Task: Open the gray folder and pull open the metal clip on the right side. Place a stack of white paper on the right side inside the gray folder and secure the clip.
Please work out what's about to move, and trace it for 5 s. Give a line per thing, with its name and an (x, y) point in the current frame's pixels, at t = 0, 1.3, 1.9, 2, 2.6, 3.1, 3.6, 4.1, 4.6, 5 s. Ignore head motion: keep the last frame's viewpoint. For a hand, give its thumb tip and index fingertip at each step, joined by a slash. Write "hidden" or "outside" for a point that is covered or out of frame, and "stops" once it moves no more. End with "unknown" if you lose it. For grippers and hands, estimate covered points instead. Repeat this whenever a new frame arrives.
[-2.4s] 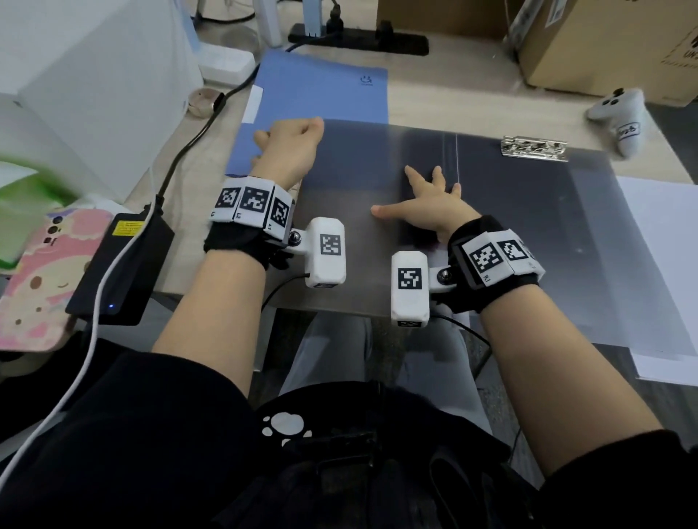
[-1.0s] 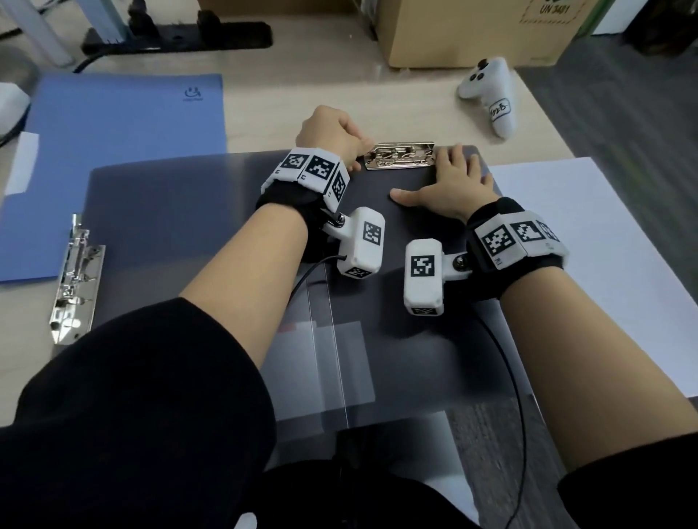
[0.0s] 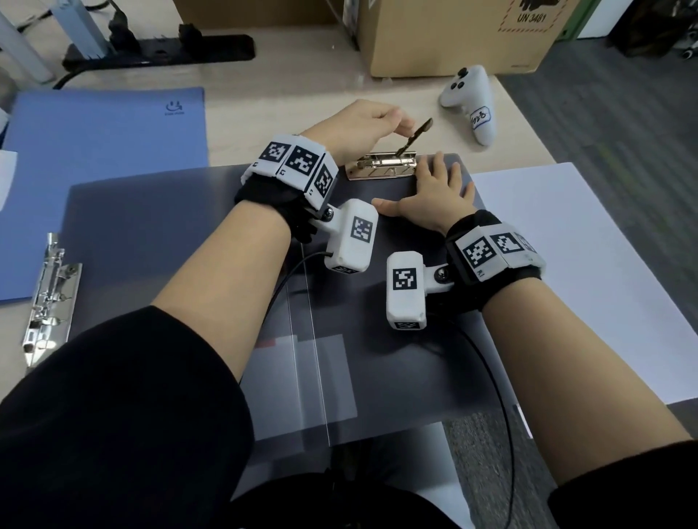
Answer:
gray folder with metal clips: (294, 300) (268, 305) stops
stack of white paper: (583, 273) (583, 273) (583, 273) (583, 273) (569, 274) (567, 276) (570, 258) (539, 276) (539, 276) (550, 275)
left hand: (397, 111)/(411, 127) (466, 200)/(459, 219) (547, 299)/(545, 287) (545, 300)/(546, 286) (536, 307)/(542, 295) (536, 309)/(543, 296) (543, 308)/(542, 295) (540, 290)/(539, 299) (542, 286)/(531, 296) (549, 295)/(533, 295)
right hand: (371, 202)/(423, 154) (453, 243)/(466, 224) (597, 301)/(628, 274) (593, 308)/(652, 282) (597, 309)/(663, 286) (595, 304)/(671, 290) (654, 308)/(646, 277) (538, 320)/(562, 282) (540, 319)/(572, 272) (615, 313)/(645, 254)

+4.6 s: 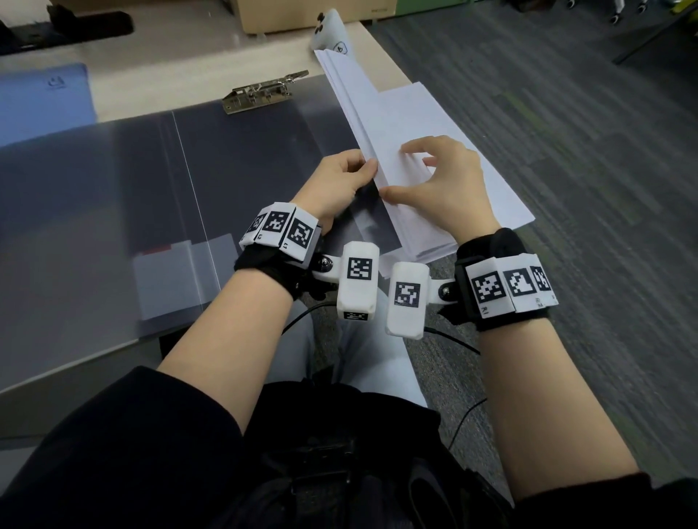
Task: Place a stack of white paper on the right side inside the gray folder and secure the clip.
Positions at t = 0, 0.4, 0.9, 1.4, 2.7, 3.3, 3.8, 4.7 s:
stack of white paper: (387, 161) (394, 158) (393, 138) (417, 108) (278, 44) (284, 143) (295, 185) (283, 186)
left hand: (380, 161)/(383, 178) (384, 166)/(384, 177) (373, 148)/(387, 170) (326, 133)/(354, 145) (153, 65)/(164, 56) (198, 151)/(186, 116) (219, 189)/(210, 155) (205, 186)/(210, 160)
right hand: (379, 185)/(400, 147) (429, 167)/(444, 120) (394, 197)/(427, 135) (502, 131)/(491, 104) (333, 87)/(340, 101) (369, 120)/(373, 86) (374, 154)/(370, 133) (368, 166)/(366, 152)

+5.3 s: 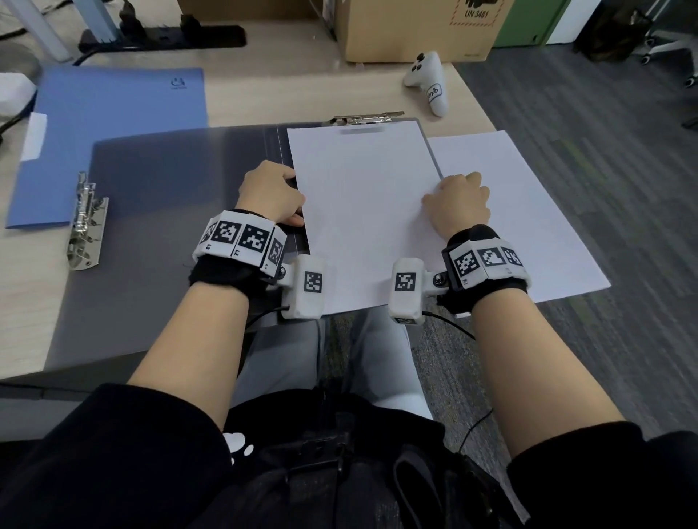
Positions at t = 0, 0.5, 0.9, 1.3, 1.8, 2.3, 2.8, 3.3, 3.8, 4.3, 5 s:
gray folder with metal clips: (256, 229) (256, 229) (256, 229) (256, 229) (265, 223) (267, 220) (266, 224) stops
stack of white paper: (371, 213) (361, 202) (362, 207) (365, 210) (370, 219) (372, 218) (370, 216) (370, 216) (379, 207) stops
left hand: (297, 200)/(314, 185) (307, 147)/(295, 130) (336, 150)/(332, 145) (327, 145)/(332, 136) (336, 111)/(337, 114) (335, 96)/(333, 96) (313, 119)/(323, 119) (315, 118)/(323, 118) (351, 128)/(342, 120) (455, 205)/(453, 198) (480, 238)/(478, 230)
right hand: (435, 196)/(443, 192) (402, 164)/(419, 157) (377, 151)/(392, 148) (360, 154)/(394, 125) (359, 156)/(364, 112) (359, 156)/(362, 116) (358, 156)/(361, 115) (359, 155)/(361, 115) (390, 169)/(406, 141) (481, 201)/(485, 188) (540, 242)/(562, 228)

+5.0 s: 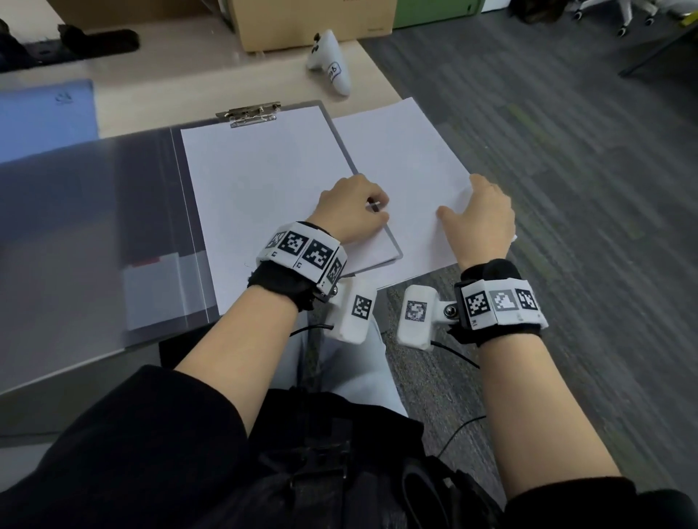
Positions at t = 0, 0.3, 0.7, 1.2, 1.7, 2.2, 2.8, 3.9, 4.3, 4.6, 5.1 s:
gray folder with metal clips: (164, 235) (164, 235) (164, 235) (164, 235) (164, 235) (164, 235) (164, 235) (164, 235) (164, 235) (193, 231) (168, 236)
stack of white paper: (414, 180) (413, 170) (382, 172) (392, 182) (383, 156) (387, 166) (288, 69) (8, 161) (67, 231) (76, 238) (62, 243)
left hand: (385, 211)/(386, 204) (387, 209)/(387, 204) (398, 177)/(389, 198) (382, 187)/(382, 177) (390, 172)/(392, 162) (348, 163)/(356, 160) (206, 117)/(231, 126) outside outside outside outside
right hand: (447, 206)/(467, 189) (463, 200)/(471, 168) (382, 200)/(400, 189) (450, 201)/(471, 181) (374, 221)/(412, 166) (445, 189)/(438, 155) (402, 75)/outside (102, 183)/(101, 170) (134, 228)/(137, 221) (139, 233)/(157, 225) (122, 235)/(142, 220)

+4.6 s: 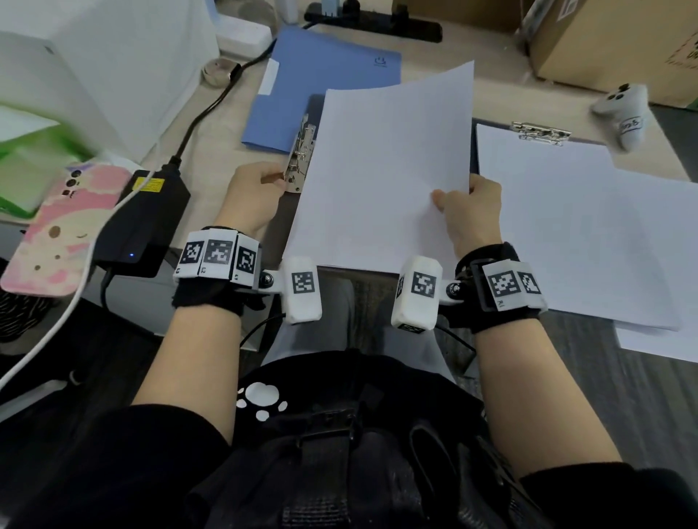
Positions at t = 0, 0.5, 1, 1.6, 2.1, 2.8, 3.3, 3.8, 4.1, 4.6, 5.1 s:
gray folder with metal clips: (469, 213) (460, 209) (461, 211) (463, 211) (466, 211) (464, 212) (464, 211) (464, 212) (464, 210) (464, 213) (462, 198)
stack of white paper: (384, 177) (373, 176) (370, 174) (366, 184) (373, 183) (371, 185) (371, 184) (371, 185) (371, 183) (369, 185) (374, 157)
left hand: (278, 181)/(288, 169) (284, 191)/(300, 166) (292, 207)/(291, 169) (297, 202)/(303, 175) (304, 146)/(302, 147) (274, 124)/(286, 167) (288, 131)/(293, 160) (293, 162)/(291, 168) (293, 183)/(296, 170) (298, 185)/(288, 178) (304, 147)/(306, 127)
right hand: (435, 195)/(441, 194) (422, 191)/(434, 185) (412, 193)/(439, 175) (386, 208)/(445, 176) (384, 211)/(428, 182) (384, 208)/(429, 179) (389, 205)/(432, 177) (384, 209)/(428, 185) (383, 210)/(426, 187) (383, 208)/(431, 179) (376, 214)/(422, 169)

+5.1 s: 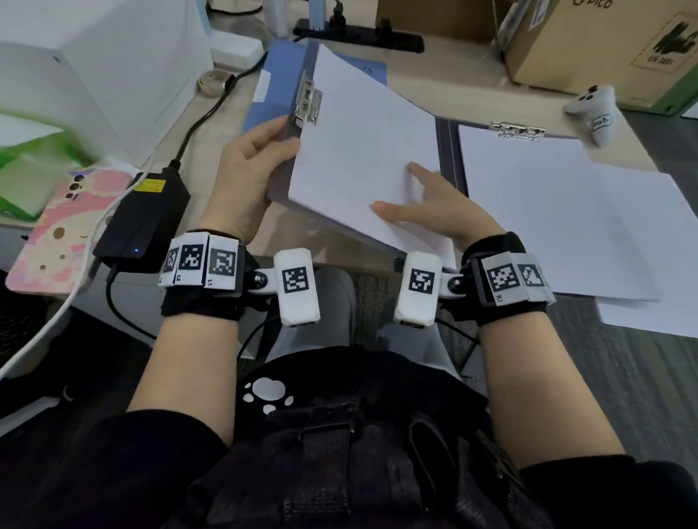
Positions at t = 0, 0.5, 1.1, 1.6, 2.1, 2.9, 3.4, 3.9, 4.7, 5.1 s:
gray folder with metal clips: (449, 191) (475, 164) (616, 171) (574, 209) (585, 192) (431, 141) (350, 100) (322, 92) stops
stack of white paper: (551, 209) (551, 209) (551, 209) (534, 289) hidden hidden hidden hidden hidden hidden
stack of white paper: (365, 153) (491, 182) (607, 250) (552, 283) (545, 255) (388, 222) (326, 165) (319, 157) (339, 156) (339, 156)
left hand: (300, 143)/(301, 126) (473, 79)/(479, 71) (559, 177)/(555, 174) (510, 202)/(491, 182) (497, 196)/(488, 183) (349, 156)/(347, 158) (274, 118)/(287, 112) (257, 108)/(271, 95) (323, 106)/(314, 93) (404, 157)/(401, 148)
right hand: (370, 205)/(410, 165) (485, 146)/(460, 138) outside (670, 249)/(675, 243) (692, 244)/(696, 250) (506, 177)/(500, 173) (415, 131)/(409, 131) (376, 122)/(380, 127) (396, 122)/(396, 119) (430, 153)/(428, 147)

